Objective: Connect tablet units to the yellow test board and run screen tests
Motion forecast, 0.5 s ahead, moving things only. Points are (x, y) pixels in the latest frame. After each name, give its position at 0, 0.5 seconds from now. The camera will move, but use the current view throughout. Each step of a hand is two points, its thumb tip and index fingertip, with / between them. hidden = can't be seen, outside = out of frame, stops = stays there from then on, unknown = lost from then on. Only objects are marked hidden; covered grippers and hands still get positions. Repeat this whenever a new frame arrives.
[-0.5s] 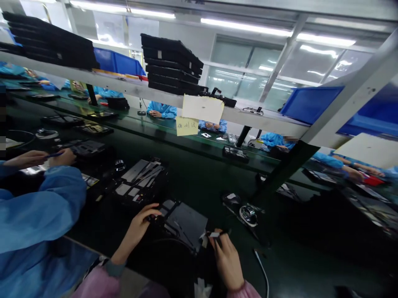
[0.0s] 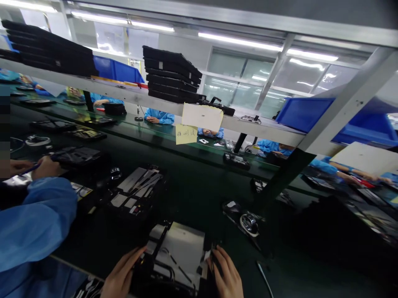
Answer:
left hand: (129, 269)/(144, 249) (129, 284)/(147, 255)
right hand: (215, 272)/(206, 257) (213, 282)/(206, 264)

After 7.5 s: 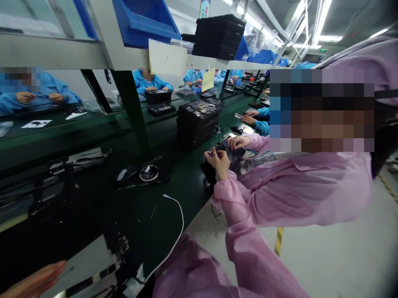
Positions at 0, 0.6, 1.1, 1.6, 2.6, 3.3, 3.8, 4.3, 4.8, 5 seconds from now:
blue stylus pen: hidden (183, 179) (86, 167) (52, 170) (80, 160) (87, 171) (75, 174) (97, 173) (86, 178) (81, 179)
stack of black tablet units: (16, 211) (16, 211) (16, 211) (16, 211) (16, 211) outside outside outside outside outside
right hand: (215, 152)/(217, 154) (188, 174)/(191, 172) (54, 175)/(58, 184) (12, 196)/(39, 196) (50, 172)/(62, 179) (57, 177)/(63, 181) (47, 192)/(62, 196) (75, 180)/(74, 177) (58, 189)/(69, 191) (57, 194)/(69, 198)

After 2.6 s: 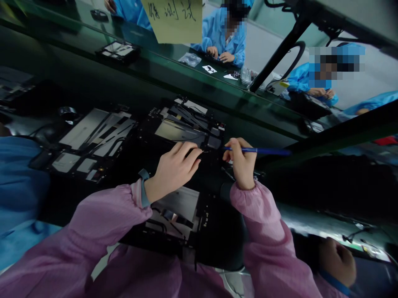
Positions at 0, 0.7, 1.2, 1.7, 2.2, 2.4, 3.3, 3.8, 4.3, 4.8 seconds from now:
blue stylus pen: (254, 151) (245, 162) (237, 155) (236, 160) (234, 162) (229, 156) (247, 155) (227, 157) (224, 162) (238, 154)
stack of black tablet units: (185, 128) (179, 119) (179, 121) (181, 127) (180, 112) (180, 114) (179, 117) (179, 117) (180, 125) (178, 117)
left hand: (196, 160)/(200, 154) (196, 141)/(194, 131) (194, 142)/(196, 137) (196, 166)/(203, 147) (196, 148)/(193, 121) (196, 149)/(193, 122) (190, 155)/(197, 133) (189, 154)/(193, 130) (193, 162)/(201, 143) (193, 163)/(194, 133)
right hand: (229, 140)/(224, 148) (226, 146)/(223, 150) (213, 149)/(214, 160) (222, 151)/(221, 146) (216, 151)/(216, 157) (211, 152)/(210, 160) (230, 146)/(226, 145) (208, 153)/(208, 157) (214, 154)/(213, 153) (222, 147)/(221, 146)

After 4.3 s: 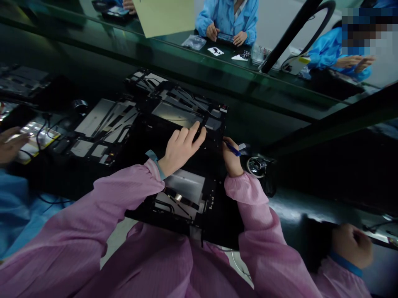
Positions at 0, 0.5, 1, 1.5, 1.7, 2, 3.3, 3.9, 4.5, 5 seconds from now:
blue stylus pen: (231, 148) (246, 139) (227, 144) (230, 150) (228, 149) (231, 146) (282, 171) (249, 228) (240, 254) (245, 277)
stack of black tablet units: (185, 112) (183, 103) (182, 102) (187, 111) (184, 115) stops
left hand: (198, 147)/(205, 128) (198, 149)/(198, 117) (201, 147)/(197, 114) (198, 155)/(206, 130) (195, 159)/(209, 142) (198, 159)/(209, 142) (198, 157)/(209, 138) (186, 214)/(224, 196) (197, 272)/(222, 278) (221, 253)/(241, 244)
right hand: (221, 140)/(220, 139) (228, 132)/(227, 131) (210, 143)/(210, 146) (219, 143)/(218, 142) (217, 145)/(216, 141) (219, 141)/(218, 139) (256, 158)/(250, 159) (215, 209)/(206, 211) (215, 236)/(199, 232) (231, 245)/(210, 241)

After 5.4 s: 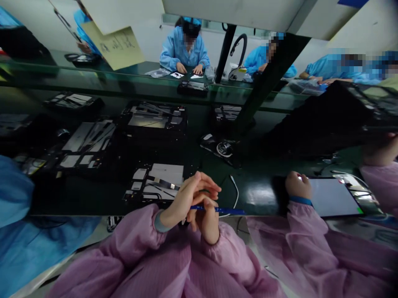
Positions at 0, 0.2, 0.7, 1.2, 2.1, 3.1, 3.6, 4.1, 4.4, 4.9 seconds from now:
blue stylus pen: (219, 210) (248, 204) hidden hidden (269, 203) (242, 196) (253, 191) (253, 193) (239, 182) (294, 189)
left hand: (199, 171)/(212, 186) (206, 175)/(216, 182) unknown
right hand: (204, 195)/(191, 206) (222, 192)/(212, 200) unknown

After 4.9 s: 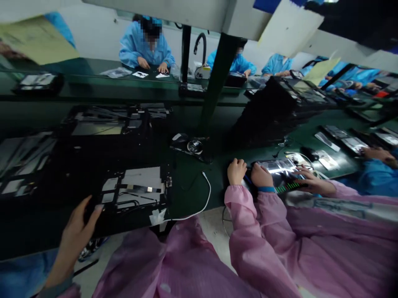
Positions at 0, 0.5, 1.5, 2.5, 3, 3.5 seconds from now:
left hand: (100, 207)/(94, 194) (122, 199)/(117, 188) (121, 208)/(113, 190) (105, 230)/(119, 226) (96, 215)/(101, 205) (124, 206)/(121, 190)
right hand: (255, 162)/(246, 163) (197, 156)/(200, 147) (205, 165)/(204, 164) unknown

